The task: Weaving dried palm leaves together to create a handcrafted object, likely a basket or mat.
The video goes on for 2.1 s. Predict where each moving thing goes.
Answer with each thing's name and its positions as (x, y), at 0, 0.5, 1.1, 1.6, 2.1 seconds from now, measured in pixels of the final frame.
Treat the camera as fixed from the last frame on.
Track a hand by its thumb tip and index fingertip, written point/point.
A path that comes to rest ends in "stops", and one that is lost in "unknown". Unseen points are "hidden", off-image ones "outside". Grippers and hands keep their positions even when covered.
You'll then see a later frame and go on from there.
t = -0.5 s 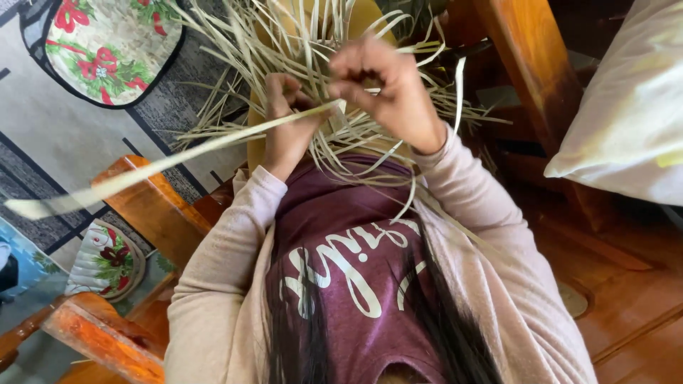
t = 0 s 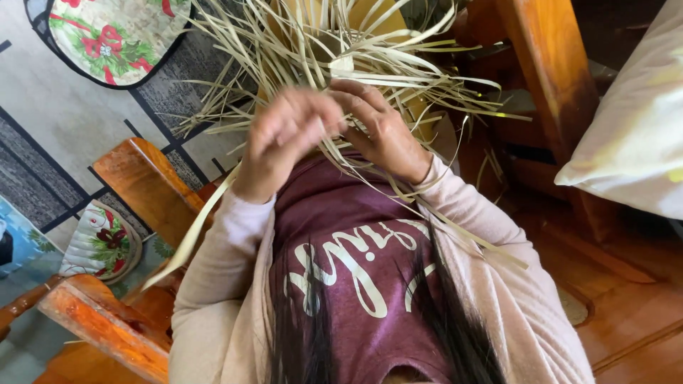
partly woven palm leaf piece: (336, 80) (337, 87) (336, 96) (331, 85) (328, 93)
long dried palm leaf strip: (213, 203) (197, 155) (224, 202) (221, 193) (228, 201)
left hand: (322, 130)/(336, 123) (324, 97)/(305, 99) (318, 109)/(315, 114) (317, 121)/(319, 121) (332, 124)/(332, 123)
right hand: (334, 126)/(327, 92) (395, 138)/(343, 133) (583, 113)/(562, 122) (312, 99)/(322, 110) (360, 140)/(343, 142)

